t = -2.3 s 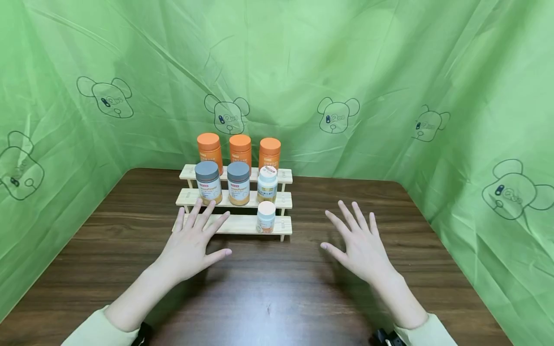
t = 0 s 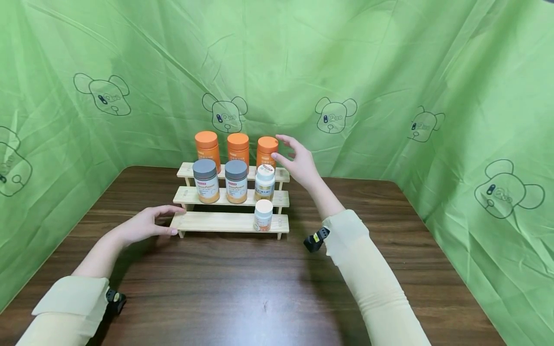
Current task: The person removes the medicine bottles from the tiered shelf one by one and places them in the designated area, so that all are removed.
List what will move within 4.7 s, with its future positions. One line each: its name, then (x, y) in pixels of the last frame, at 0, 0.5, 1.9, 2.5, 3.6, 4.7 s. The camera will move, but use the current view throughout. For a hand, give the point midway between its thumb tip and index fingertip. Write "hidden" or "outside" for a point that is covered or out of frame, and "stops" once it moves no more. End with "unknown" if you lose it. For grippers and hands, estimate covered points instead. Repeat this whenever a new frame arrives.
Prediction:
orange medicine bottle: (267, 153) (267, 153) (287, 157) (303, 157) (320, 171) (314, 182)
right hand: (272, 144) (266, 143) (289, 141) (306, 141) (323, 160) (317, 173)

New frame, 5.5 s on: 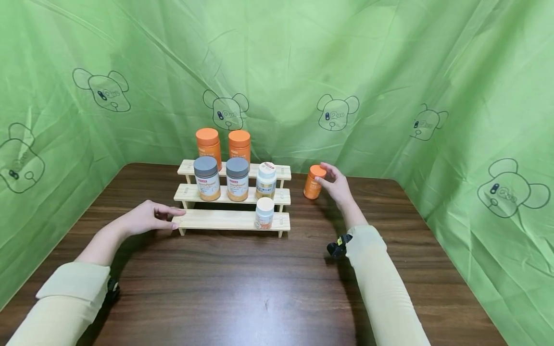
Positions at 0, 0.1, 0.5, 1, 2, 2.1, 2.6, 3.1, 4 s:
right hand: (318, 171) (318, 169) (318, 161) (309, 150) (274, 125) (268, 124) (247, 130) (238, 136) (240, 132)

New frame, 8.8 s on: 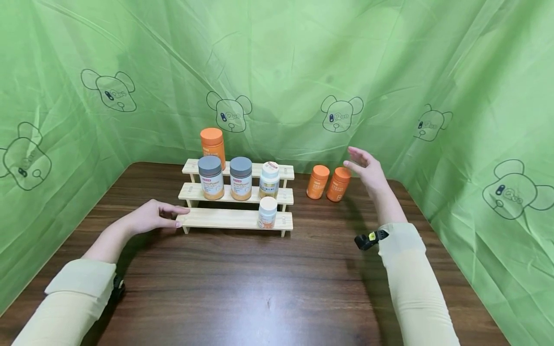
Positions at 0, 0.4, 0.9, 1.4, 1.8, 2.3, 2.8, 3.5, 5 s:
right hand: (347, 154) (341, 141) (323, 122) (289, 111) (266, 111) (242, 111) (228, 120) (214, 134) (212, 139)

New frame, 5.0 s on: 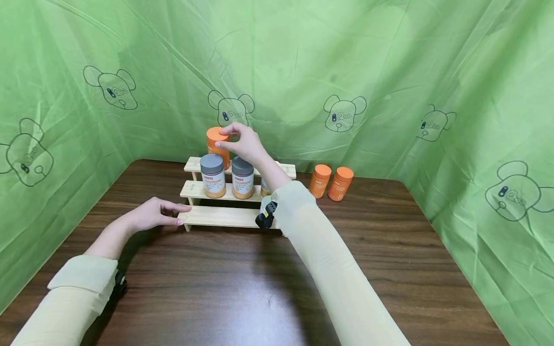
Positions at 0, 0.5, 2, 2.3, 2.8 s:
orange medicine bottle: (218, 147) (220, 148) (232, 128) (240, 122) (251, 114)
right hand: (214, 138) (215, 134) (230, 110) (236, 103) (249, 94)

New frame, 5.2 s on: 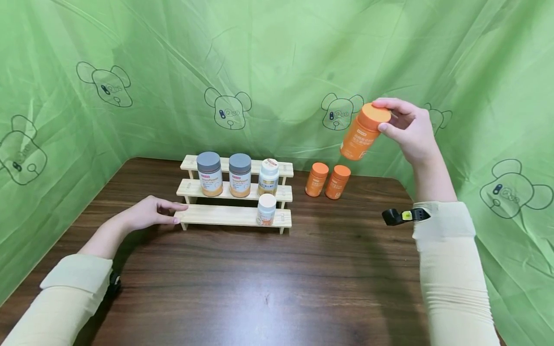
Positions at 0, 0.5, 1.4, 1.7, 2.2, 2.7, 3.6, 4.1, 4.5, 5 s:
orange medicine bottle: (364, 133) (377, 145) (375, 168) (372, 175) (366, 181) (360, 186) stops
right hand: (376, 113) (389, 129) (386, 156) (382, 163) (374, 170) (368, 176) (366, 175) (373, 169) (374, 162) (368, 156)

